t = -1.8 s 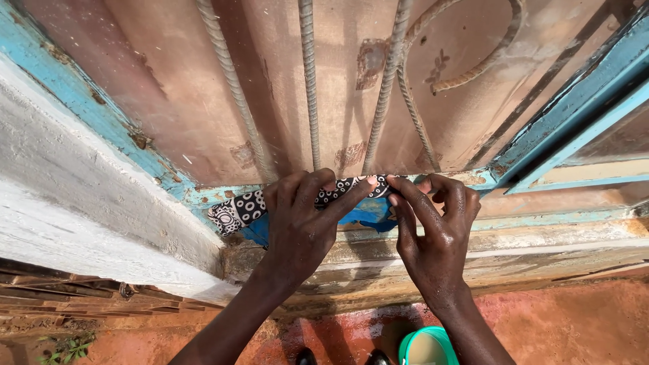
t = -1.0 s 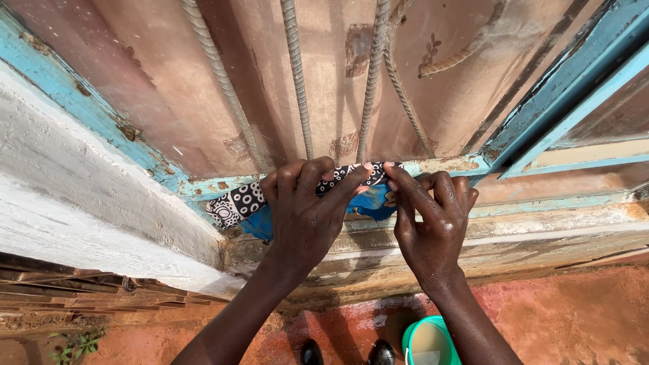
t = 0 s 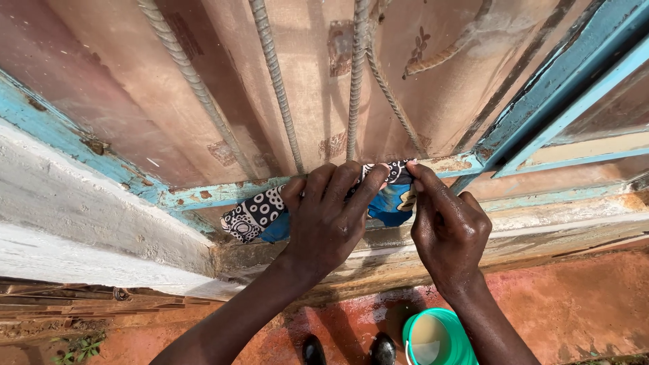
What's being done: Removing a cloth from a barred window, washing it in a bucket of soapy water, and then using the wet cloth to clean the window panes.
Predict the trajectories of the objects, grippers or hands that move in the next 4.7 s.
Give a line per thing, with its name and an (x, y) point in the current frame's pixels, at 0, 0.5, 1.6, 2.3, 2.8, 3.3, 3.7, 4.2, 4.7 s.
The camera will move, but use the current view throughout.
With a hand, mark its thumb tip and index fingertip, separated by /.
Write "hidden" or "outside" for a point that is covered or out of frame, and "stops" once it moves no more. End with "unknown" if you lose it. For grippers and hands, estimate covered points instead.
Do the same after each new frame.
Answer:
blue and black patterned cloth: (330, 200) (363, 195) (365, 195) (364, 197) (337, 218) (412, 215) (423, 210) (426, 242) (441, 229)
left hand: (353, 200)/(380, 167) (398, 189)/(423, 161) (442, 180)/(466, 154) (451, 178)/(463, 160) (422, 215)/(446, 192) (396, 210)/(407, 173) (409, 221)/(402, 195) (453, 216)/(441, 192) (424, 212)/(408, 196)
right hand: (417, 188)/(415, 162) (462, 187)/(459, 158) (474, 196)/(488, 156) (477, 195)/(484, 163) (458, 196)/(461, 175) (461, 199)/(473, 190) (471, 184)/(486, 176) (454, 207)/(483, 167) (470, 212)/(472, 210)

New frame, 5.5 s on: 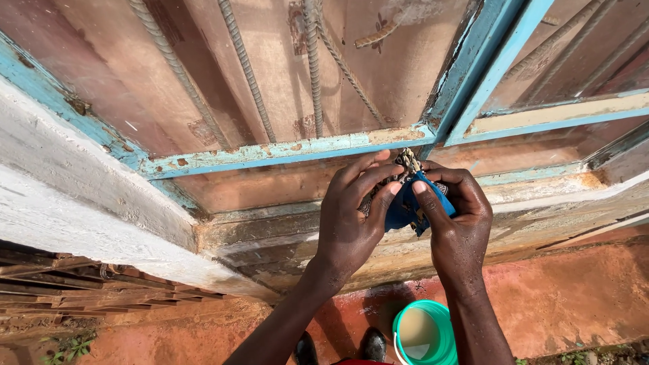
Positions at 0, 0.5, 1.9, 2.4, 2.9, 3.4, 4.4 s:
blue and black patterned cloth: (406, 201) (414, 195) (411, 229) (421, 220) (480, 183) (393, 236) (429, 251)
left hand: (398, 189)/(399, 167) (410, 190)/(398, 170) (412, 200)/(415, 189) (421, 173)/(421, 160) (417, 138)/(423, 127) (440, 108)/(445, 97) (520, 195)/(558, 238)
right hand: (417, 187)/(424, 179) (429, 195)/(433, 185) (428, 205)/(444, 173) (438, 176)/(446, 168) (436, 141)/(443, 131) (359, 224)/(358, 214) (410, 251)/(406, 234)

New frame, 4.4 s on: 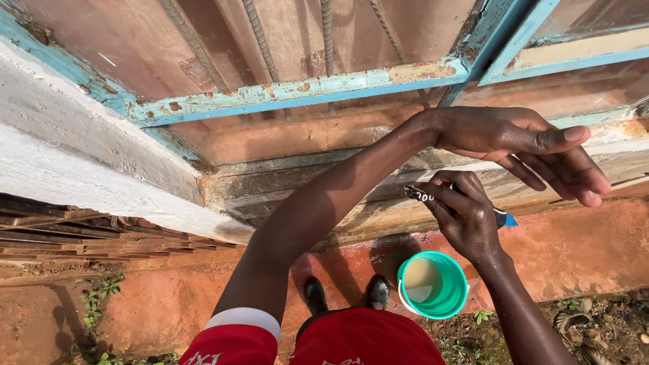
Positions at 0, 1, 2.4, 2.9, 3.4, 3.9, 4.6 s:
blue and black patterned cloth: (446, 203) (485, 112) (426, 123) (421, 125) (425, 128) (417, 130) (372, 131)
left hand: (567, 137)/(600, 187) (436, 37)/(455, 22) (389, 58)/(388, 74) (299, 59)/(296, 83) (301, 60)/(297, 83) (313, 60)/(307, 85) (317, 60)/(306, 79)
right hand: (426, 203)/(423, 185) (469, 73)/(472, 49) (430, 87)/(419, 70) (437, 73)/(440, 63) (439, 71)/(445, 57) (409, 84)/(407, 72) (364, 98)/(359, 76)

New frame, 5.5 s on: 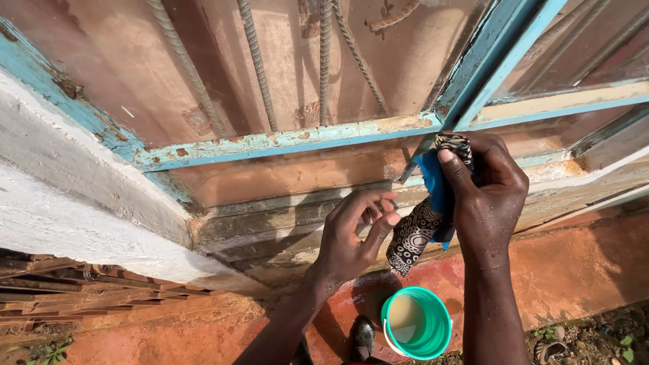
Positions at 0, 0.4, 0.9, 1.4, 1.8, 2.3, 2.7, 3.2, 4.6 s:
blue and black patterned cloth: (431, 203) (483, 228) (478, 295) (466, 332) (466, 334) (448, 331) (441, 333) (421, 314) (403, 314)
left hand: (397, 218)/(389, 198) (475, 270)/(456, 213) (449, 306)/(442, 281) (449, 310)/(441, 308) (454, 318)/(449, 310) (442, 339)/(444, 335) (432, 323)/(437, 320) (396, 335)/(394, 328) (377, 320)/(383, 325)
right hand: (444, 154)/(452, 142) (537, 197)/(540, 192) (540, 294)/(545, 289) (533, 362)/(525, 349) (499, 357)/(498, 343) (460, 356)/(459, 344) (452, 342)/(451, 332) (422, 349)/(429, 343) (408, 315)/(409, 307)

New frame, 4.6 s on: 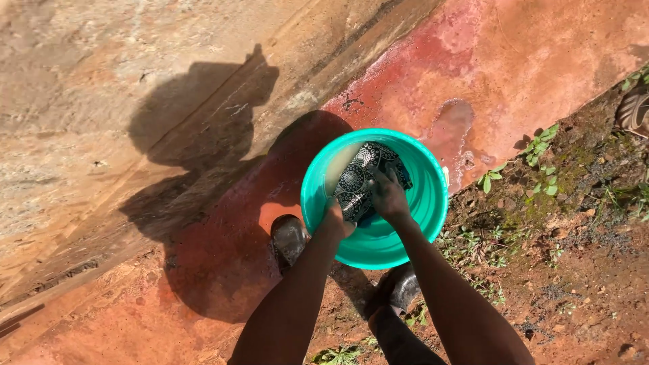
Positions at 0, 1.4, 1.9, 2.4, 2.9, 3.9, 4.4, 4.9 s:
blue and black patterned cloth: (365, 180) (365, 172) (402, 167) (424, 166) (408, 189) (408, 194) (406, 190) (399, 199)
left hand: (337, 196)/(352, 194) (369, 162)/(380, 167) (400, 127)/(409, 135) (428, 126)/(436, 133) (414, 148)/(410, 152) (396, 177)/(398, 165) (401, 165)/(398, 161) (414, 156)/(417, 165)
right hand: (371, 182)/(371, 165) (357, 182)/(368, 174) (398, 164)/(393, 165) (425, 137)/(428, 160) (412, 171)/(418, 180) (413, 223)/(427, 201) (426, 174)/(426, 178) (408, 178)/(408, 189)

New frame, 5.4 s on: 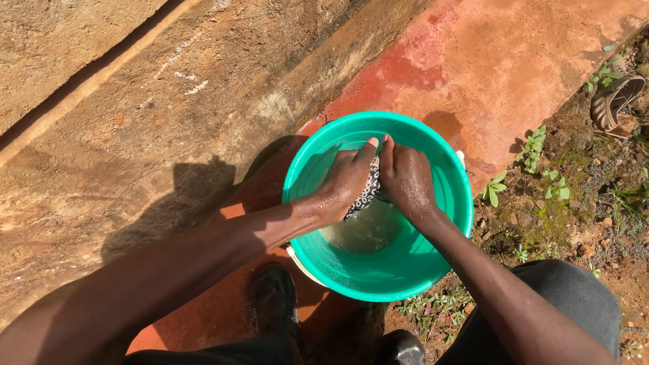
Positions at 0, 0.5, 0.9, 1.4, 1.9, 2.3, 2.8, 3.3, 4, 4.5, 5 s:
blue and black patterned cloth: (367, 188) (374, 181) (386, 184) (353, 201) (363, 186) (370, 194) (361, 207) (378, 188) (368, 177) (386, 182) (368, 213)
left hand: (372, 139)/(381, 159) (374, 127)/(384, 153) (365, 127)/(373, 158) (364, 138)/(370, 166) (373, 131)/(382, 148) (361, 185)/(341, 188) (360, 228)/(374, 185) (380, 185)/(372, 177) (358, 172)/(345, 161) (361, 139)/(378, 148) (366, 152)/(378, 160)
right hand: (384, 140)/(387, 163) (379, 152)/(383, 155) (390, 154)/(389, 158) (358, 160)/(355, 175) (378, 130)/(381, 149) (404, 207)/(407, 207) (406, 193)/(389, 188) (409, 198)/(406, 197) (381, 172)/(382, 162) (399, 144)/(403, 134) (377, 150)/(378, 176)

